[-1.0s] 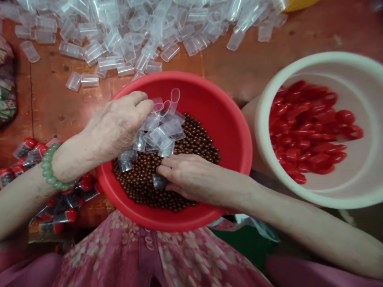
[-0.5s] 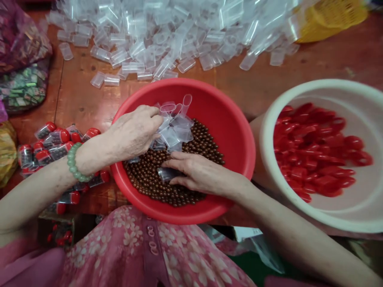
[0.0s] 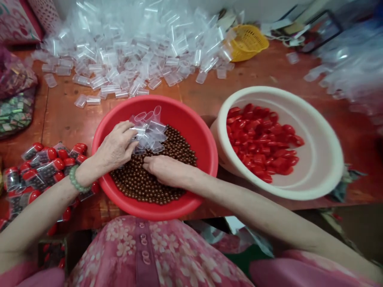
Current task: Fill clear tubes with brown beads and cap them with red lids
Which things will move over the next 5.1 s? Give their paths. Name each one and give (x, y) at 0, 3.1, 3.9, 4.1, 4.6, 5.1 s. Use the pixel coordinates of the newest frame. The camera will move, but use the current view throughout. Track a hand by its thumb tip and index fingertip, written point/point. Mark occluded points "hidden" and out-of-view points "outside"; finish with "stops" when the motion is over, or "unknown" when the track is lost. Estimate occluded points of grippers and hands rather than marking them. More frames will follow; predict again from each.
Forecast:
handful of red lids: hidden (291, 140) (168, 134) stops
left hand: (135, 143)/(138, 137) (145, 172)/(145, 157) (143, 169)/(147, 162) (143, 172)/(149, 165) (142, 167)/(143, 161) (151, 175)/(153, 167)
right hand: (152, 170)/(147, 173) (270, 130)/(276, 123) (155, 145)/(143, 143) (139, 163)/(128, 169) (147, 169)/(149, 170) (188, 163)/(176, 166)

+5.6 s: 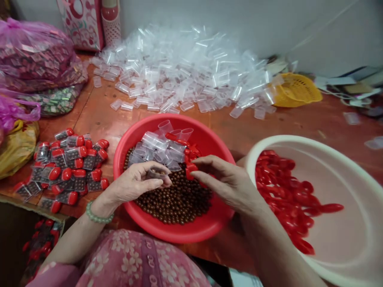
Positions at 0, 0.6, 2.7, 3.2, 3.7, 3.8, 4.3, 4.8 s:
clear plastic tube: (157, 174) (152, 175) (146, 182) hidden hidden hidden hidden hidden
red lid: (191, 171) (153, 166) (148, 169) hidden hidden hidden hidden hidden
clear plastic tube: hidden hidden hidden hidden (135, 164) (135, 162) (151, 170) (155, 181)
right hand: (190, 172)/(188, 165) (158, 172)/(152, 172) (138, 188)/(144, 158) (152, 162)/(150, 158) (136, 167)/(128, 157) (133, 166)/(127, 159) (158, 179)/(142, 171) (162, 181)/(157, 183)

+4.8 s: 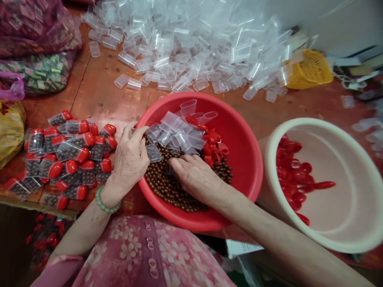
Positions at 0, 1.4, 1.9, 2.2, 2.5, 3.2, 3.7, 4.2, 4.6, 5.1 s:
clear plastic tube: (171, 169) (186, 166) (180, 161) (180, 160) (173, 152) (179, 158) (175, 157) (174, 152) (172, 156) (176, 156)
red lid: hidden hidden hidden hidden hidden hidden (204, 159) (202, 181) (200, 181) (211, 185)
left hand: (141, 140)/(150, 128) (195, 174)/(190, 149) (195, 172)/(195, 162) (192, 167)/(192, 162) (192, 163)/(188, 153) (198, 170)/(195, 162) (200, 165)/(192, 160) (200, 167)/(186, 151) (199, 167)/(184, 159) (205, 171)/(185, 160)
right hand: (181, 169)/(173, 171) (191, 180)/(176, 161) (213, 153)/(206, 143) (204, 155)/(199, 154) (205, 152)/(198, 146) (201, 159)/(201, 162) (210, 169)/(204, 163) (187, 189)/(187, 157) (182, 189)/(182, 164) (200, 189)/(195, 178)

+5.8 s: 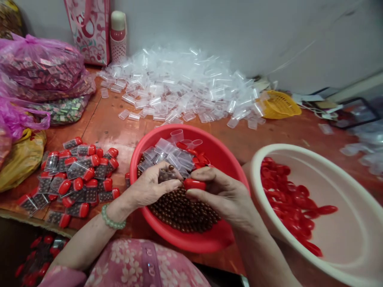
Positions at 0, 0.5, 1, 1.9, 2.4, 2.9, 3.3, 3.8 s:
clear plastic tube: (168, 175) (177, 179) (174, 174) (174, 176) (172, 176) (174, 177) stops
red lid: (194, 184) (204, 167) (202, 165) (190, 174) (181, 169) (180, 169) (179, 170) (179, 173)
left hand: (186, 183)/(181, 179) (192, 189)/(189, 182) (186, 185)/(191, 177) (182, 184)/(187, 180) (185, 184)/(190, 180) (183, 187)/(187, 183) (182, 185)/(184, 184) (181, 188)/(180, 188)
right hand: (189, 190)/(196, 181) (203, 171)/(208, 163) (201, 169)/(208, 162) (196, 180)/(192, 174) (185, 175)/(186, 168) (181, 174)/(185, 169) (181, 175)/(182, 169) (182, 177)/(177, 172)

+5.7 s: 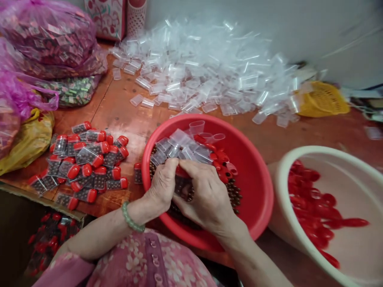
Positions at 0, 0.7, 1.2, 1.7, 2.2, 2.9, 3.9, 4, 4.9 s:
clear plastic tube: hidden hidden hidden hidden (180, 166) (176, 173) (193, 176) (192, 170) (183, 169)
left hand: (174, 160)/(179, 174) (178, 160)/(191, 179) (55, 146)/(64, 154) (145, 151)/(150, 146) (155, 153)/(164, 147) (164, 167)/(178, 139) (192, 180)/(198, 172) (194, 179)/(199, 169) (199, 175)/(193, 170)
right hand: (173, 184)/(175, 162) (169, 194)/(179, 163) (184, 178)/(181, 160) (174, 162)/(158, 153) (185, 170)/(178, 171) (175, 184)/(166, 168) (230, 173)/(228, 170) (223, 174)/(227, 171) (208, 183)/(198, 179)

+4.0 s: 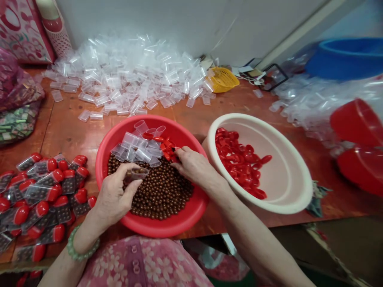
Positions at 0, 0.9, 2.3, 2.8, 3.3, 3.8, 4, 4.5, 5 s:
clear plastic tube: (136, 175) (129, 177) (134, 177) (131, 177) (127, 182) (129, 182) (127, 182) (131, 178) (130, 178)
red lid: hidden (142, 173) (142, 194) (143, 186) (149, 180) (133, 166) stops
left hand: (140, 182)/(142, 172) (142, 178)/(138, 175) (148, 182)/(149, 173) (151, 188)/(145, 170) (130, 172)/(140, 167) (135, 198)/(144, 176) (135, 194)/(142, 178) (141, 186)/(147, 176) (140, 184)/(143, 183)
right hand: (174, 164)/(176, 160) (151, 182)/(145, 181) (142, 197)/(145, 192) (146, 193)/(150, 187) (151, 183)/(149, 174) (136, 169)/(131, 161) (141, 171)/(133, 164) (135, 170)/(133, 165) (139, 169)/(138, 164)

